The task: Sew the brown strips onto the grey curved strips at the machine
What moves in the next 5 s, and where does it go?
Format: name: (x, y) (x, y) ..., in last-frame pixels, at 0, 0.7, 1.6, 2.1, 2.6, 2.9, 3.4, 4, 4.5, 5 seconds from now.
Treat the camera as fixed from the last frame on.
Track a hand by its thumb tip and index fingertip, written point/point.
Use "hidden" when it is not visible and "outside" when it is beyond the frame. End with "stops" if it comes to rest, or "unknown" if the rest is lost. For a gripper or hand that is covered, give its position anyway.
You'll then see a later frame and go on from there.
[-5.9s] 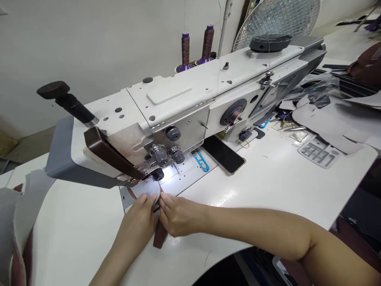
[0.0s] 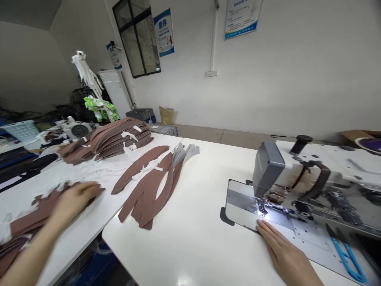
long brown strip with notched tip: hidden (199, 192) (211, 217) (211, 217) (211, 218) (212, 218) (224, 222) (226, 223) stops
stack of narrow brown curved strips: (167, 187) (167, 187) (163, 190) (168, 188) (173, 190) (173, 189) (172, 190) (178, 192) (184, 186) (184, 186)
bundle of brown curved pieces: (143, 191) (143, 191) (143, 191) (143, 191) (143, 191) (143, 191) (143, 191) (143, 191) (144, 181) (143, 179)
right hand: (271, 241)/(255, 225) (271, 243)/(250, 224) (216, 209)/(209, 200) (216, 212)/(208, 200) (216, 212)/(208, 201) (216, 213)/(208, 201) (230, 221)/(219, 210) (233, 224)/(221, 213) stops

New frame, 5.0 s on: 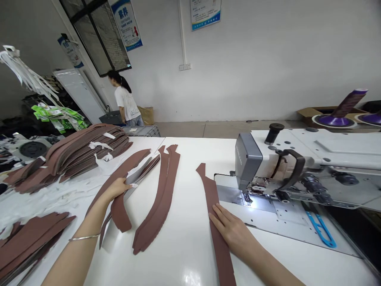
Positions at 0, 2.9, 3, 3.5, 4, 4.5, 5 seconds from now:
long brown strip with notched tip: (217, 226) (239, 261) (245, 267) (249, 270) (254, 271) (254, 271) (255, 275)
grey curved strip: hidden (218, 256) (221, 256) (226, 253) (230, 251) (231, 252) (233, 255)
bundle of brown curved pieces: (120, 197) (170, 168) stops
left hand: (132, 186)/(128, 187) (233, 229)/(234, 211) (234, 230)/(234, 208) (237, 224)/(240, 204) (241, 223)/(246, 205) (241, 222)/(246, 205) (243, 221)/(246, 203)
right hand: (222, 223)/(210, 214) (238, 250)/(232, 236) (242, 254)/(236, 240) (247, 249)/(243, 235) (253, 247)/(248, 234) (254, 247)/(248, 234) (256, 246)/(251, 234)

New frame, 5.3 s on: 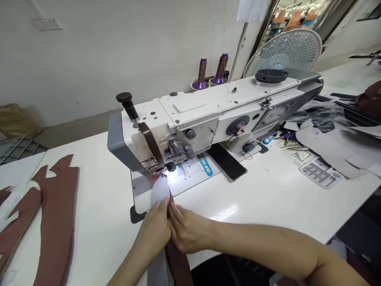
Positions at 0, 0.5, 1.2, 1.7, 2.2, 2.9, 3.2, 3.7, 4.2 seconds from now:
long brown strip with notched tip: (174, 253) (171, 240) (171, 234) (169, 224) (167, 209) (168, 192) (167, 188) (167, 185) (167, 184)
grey curved strip: (159, 253) (159, 239) (158, 231) (158, 224) (157, 209) (157, 184) stops
left hand: (160, 216)/(165, 200) (160, 206)/(165, 192) (161, 202)/(169, 197) (161, 201)/(169, 193) (161, 200)/(167, 193) (162, 197)/(168, 200) (159, 196)/(167, 195) (156, 196)/(165, 189) (158, 192)/(167, 188)
right hand: (173, 229)/(168, 219) (170, 222)/(166, 213) (169, 219)/(165, 210) (168, 217)/(164, 207) (169, 221)/(164, 213) (165, 216)/(162, 207) (162, 213)/(160, 205) (156, 216)/(158, 203) (161, 210)/(158, 201)

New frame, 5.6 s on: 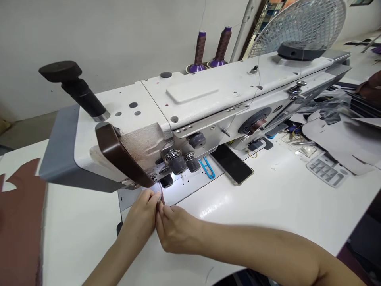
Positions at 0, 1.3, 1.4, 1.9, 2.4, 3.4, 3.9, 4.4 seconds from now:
long brown strip with notched tip: (162, 195) (51, 157) (49, 157) (46, 154) (44, 154) (107, 162) (16, 167) hidden
grey curved strip: (155, 191) (76, 155) (68, 152) (71, 149) (73, 150) (108, 156) (39, 165) hidden
left hand: (154, 203)/(161, 199) (153, 197)/(159, 196) (152, 197)/(157, 195) (147, 190)/(152, 187) (147, 190)/(152, 187) (149, 193)/(156, 193) (74, 192)/(93, 185) unknown
right hand: (161, 224)/(156, 214) (165, 213)/(155, 199) (164, 211)/(155, 198) (165, 210)/(156, 195) (164, 210)/(156, 195) (171, 203)/(157, 195) (172, 200)/(161, 197) (170, 203)/(157, 198)

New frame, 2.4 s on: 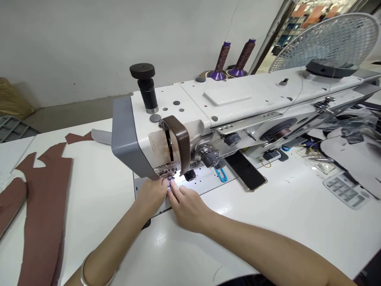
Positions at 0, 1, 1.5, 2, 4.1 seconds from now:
long brown strip with notched tip: (80, 137) (127, 152) (64, 145) hidden (133, 265)
grey curved strip: (102, 137) (128, 147) (80, 146) hidden outside
left hand: (160, 184)/(164, 182) (162, 187)/(168, 188) (104, 174)/(119, 171) unknown
right hand: (176, 205)/(169, 190) (183, 200)/(169, 190) (183, 196)/(172, 192) (181, 200)/(169, 193) (150, 238)/(151, 235)

